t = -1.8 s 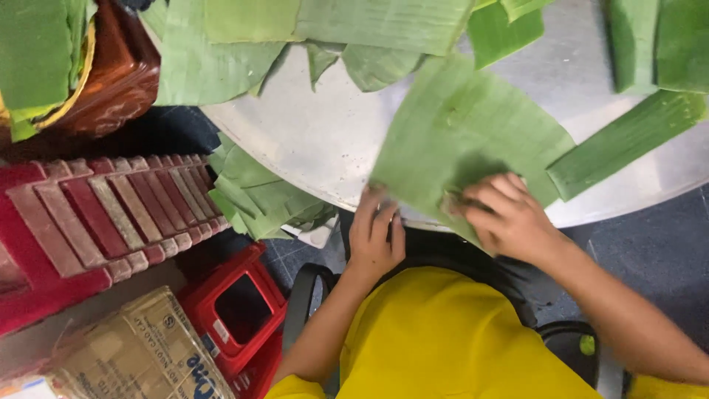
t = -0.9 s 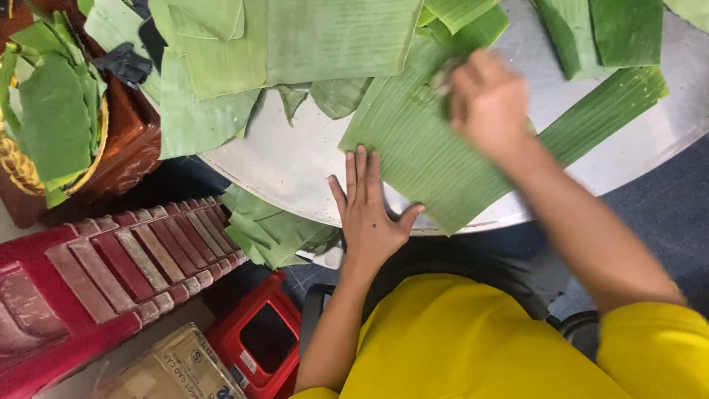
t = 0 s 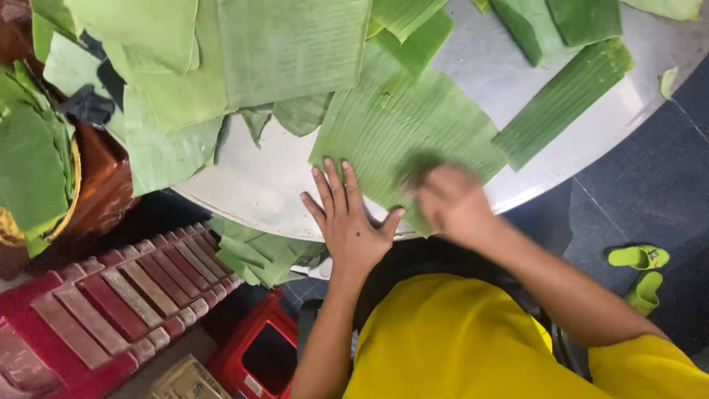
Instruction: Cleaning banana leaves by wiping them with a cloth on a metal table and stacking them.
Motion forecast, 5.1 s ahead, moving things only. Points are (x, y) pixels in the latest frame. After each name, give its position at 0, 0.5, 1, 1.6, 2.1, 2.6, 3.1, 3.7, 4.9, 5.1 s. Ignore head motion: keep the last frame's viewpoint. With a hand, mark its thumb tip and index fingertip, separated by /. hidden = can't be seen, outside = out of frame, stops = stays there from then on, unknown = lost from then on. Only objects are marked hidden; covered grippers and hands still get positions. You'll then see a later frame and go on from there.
small beige wiping cloth: (414, 180) (386, 202) (375, 182) (413, 187) (413, 187) (342, 180) (355, 181) (516, 56) (384, 187) (382, 151)
banana leaf piece with curved edge: (404, 135) (416, 145) (420, 152) (418, 156) (420, 155) (423, 161) (423, 163) (431, 199) (383, 126) (376, 132)
left hand: (402, 215)/(345, 163) (407, 228)/(376, 191) (406, 224)/(375, 191) (404, 198)/(377, 133) (400, 199)/(377, 125) (384, 210)/(375, 202) (370, 215)/(370, 210) (367, 256)/(371, 252) (400, 218)/(362, 188) (403, 225)/(331, 168)
right hand: (430, 187)/(431, 191) (408, 201)/(409, 204) (396, 179)/(394, 180) (412, 141)/(396, 121) (410, 147)/(398, 133) (359, 179)/(371, 185) (379, 168)/(376, 174) (527, 48)/(527, 59) (403, 189)/(414, 201) (385, 176)/(401, 178)

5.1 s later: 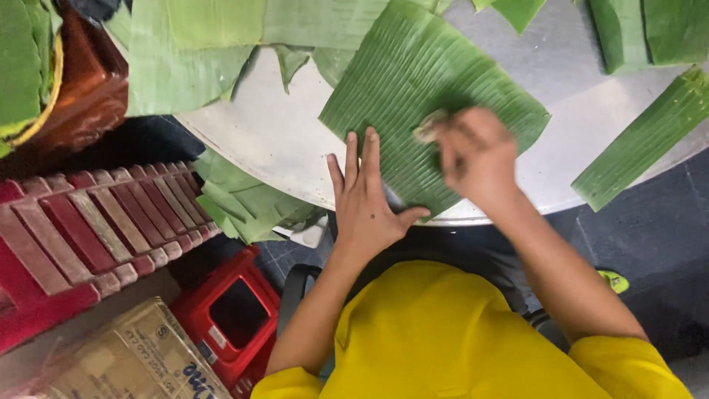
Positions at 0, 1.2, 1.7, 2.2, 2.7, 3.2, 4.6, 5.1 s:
small beige wiping cloth: (431, 127) (419, 180) (434, 150) (393, 148) (370, 156) (364, 76) (353, 127) (560, 30)
banana leaf piece with curved edge: (430, 105) (428, 106) (428, 105) (431, 103) (438, 123) (438, 132) (451, 128) (453, 147)
left hand: (432, 211)/(374, 134) (425, 227)/(380, 135) (424, 229)/(380, 136) (427, 231)/(380, 140) (403, 207)/(393, 186) (387, 199)/(387, 192) (403, 204)/(353, 143) (435, 230)/(443, 219)
right hand: (426, 155)/(440, 161) (426, 195)/(433, 200) (436, 174)/(445, 184) (410, 148)/(417, 162) (388, 161)/(397, 169) (369, 91)/(384, 99) (376, 123)/(382, 127) (571, 31)/(566, 23)

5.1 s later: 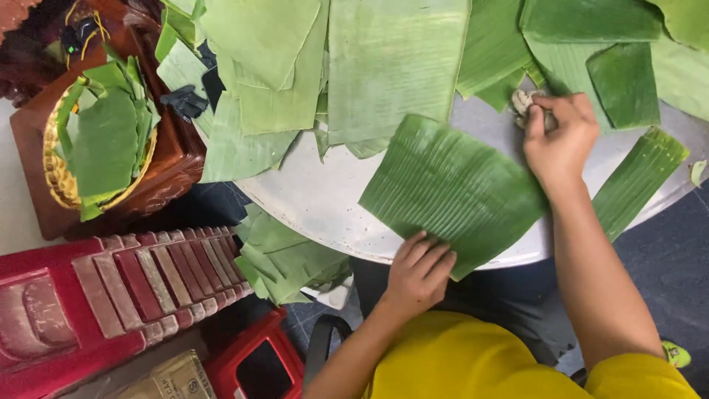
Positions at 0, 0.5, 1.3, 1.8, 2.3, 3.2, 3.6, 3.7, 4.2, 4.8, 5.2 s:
small beige wiping cloth: (525, 105) (541, 131) (516, 107) (526, 121) (449, 190) (398, 201) (456, 143) (421, 184) (388, 187) (357, 204) (338, 198)
banana leaf piece with curved edge: (452, 194) (247, 268) hidden hidden hidden hidden hidden hidden hidden hidden hidden
wide rectangular banana leaf piece: (393, 61) (393, 61) (378, 115) (423, 155) (419, 163) (417, 161) (420, 177) (426, 172) (428, 171) stops
left hand: (443, 265)/(450, 255) (217, 304)/(227, 313) (403, 214)/(407, 202) (421, 235)/(434, 227) (436, 259)/(433, 248) (430, 258)/(430, 251) (412, 233)/(377, 203) (414, 236)/(366, 197) (418, 242)/(355, 197) (392, 232)/(361, 217) (385, 231)/(363, 219)
right hand: (535, 106)/(530, 101) (467, 113)/(443, 94) (514, 133)/(512, 113) (534, 132)/(531, 119) (454, 201)/(457, 215) (419, 188)/(420, 199) (460, 155)/(464, 159) (425, 210)/(425, 201) (398, 191)/(400, 197) (374, 201)/(377, 205) (351, 187)/(358, 193)

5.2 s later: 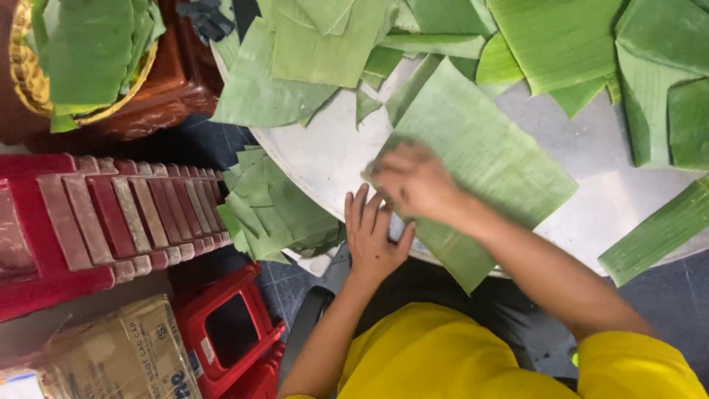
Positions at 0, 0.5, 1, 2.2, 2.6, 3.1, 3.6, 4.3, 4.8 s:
small beige wiping cloth: (373, 174) (375, 163) (428, 146) (447, 212) (546, 146) (553, 164) (585, 202) (621, 188) (487, 189)
wide rectangular banana leaf piece: (474, 172) (472, 169) (481, 178) (482, 179) (471, 172) (466, 166) (483, 161) (479, 152) (457, 154)
left hand: (415, 220)/(395, 203) (422, 227)/(361, 170) (422, 227)/(381, 174) (405, 213)/(398, 179) (467, 248)/(443, 199) (463, 240)/(458, 199) (479, 260)/(481, 217) (395, 176)/(346, 162) (450, 257)/(421, 174)
right hand: (387, 164)/(395, 173) (385, 178)/(379, 178) (430, 161)/(426, 160) (456, 224)/(441, 223) (545, 159)/(541, 152) (548, 194)/(543, 183) (580, 226)/(576, 212) (625, 208)/(627, 192) (489, 221)/(493, 223)

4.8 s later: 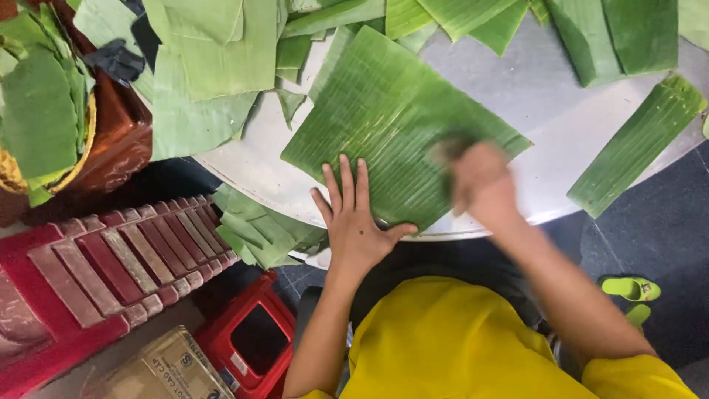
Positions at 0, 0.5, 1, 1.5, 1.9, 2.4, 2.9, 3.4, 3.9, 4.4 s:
small beige wiping cloth: (445, 153) (465, 117) (372, 154) (348, 110) (336, 69) (338, 49) (420, 106) (323, 176) (396, 215) (412, 162)
wide rectangular banana leaf piece: (399, 127) (388, 131) (392, 129) (393, 130) (395, 136) (390, 139) (397, 137) (398, 138) (397, 134) (398, 130)
left hand: (415, 234)/(361, 161) (398, 221)/(351, 163) (387, 223)/(328, 162) (369, 208)/(314, 160) (370, 215)/(280, 154) (370, 204)/(274, 160) (372, 212)/(301, 150) (315, 170)/(310, 158) (337, 179)/(332, 179) (437, 237)/(422, 209)
right hand: (455, 185)/(460, 185) (469, 139)/(469, 138) (390, 175)/(395, 176) (382, 110)/(382, 112) (345, 95)/(351, 97) (379, 69)/(363, 77) (439, 132)/(425, 114) (345, 193)/(335, 196) (415, 226)/(404, 232) (443, 168)/(451, 179)

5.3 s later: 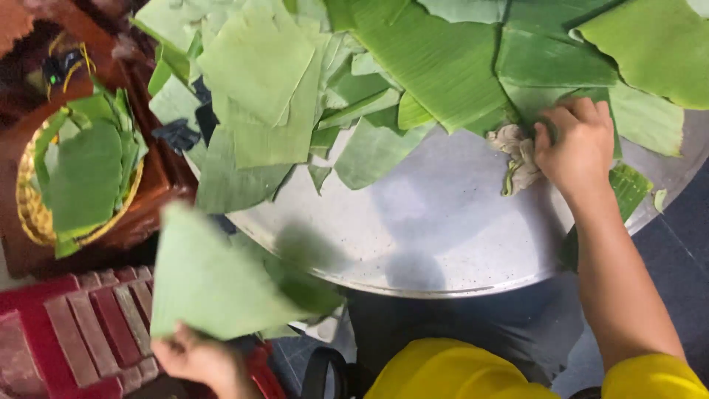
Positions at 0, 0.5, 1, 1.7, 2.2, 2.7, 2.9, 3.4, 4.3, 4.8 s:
small beige wiping cloth: (515, 155) (515, 155) (515, 155) (515, 155) (515, 155) (515, 155) (512, 153) (507, 148) (509, 183) (516, 171)
wide rectangular banana leaf piece: (222, 277) (281, 295) stops
long rectangular banana leaf piece: hidden hidden hidden (414, 234) (386, 242) (377, 237) (410, 212) (427, 199) (436, 207) (442, 209)
right hand: (542, 126)/(540, 116) (553, 97)/(548, 83) outside (431, 166)/(429, 145) (400, 323)/(399, 257) (436, 285)/(430, 265) (487, 159)/(486, 150) (511, 165)/(515, 148) (515, 201)/(519, 206) (511, 202)/(517, 200)

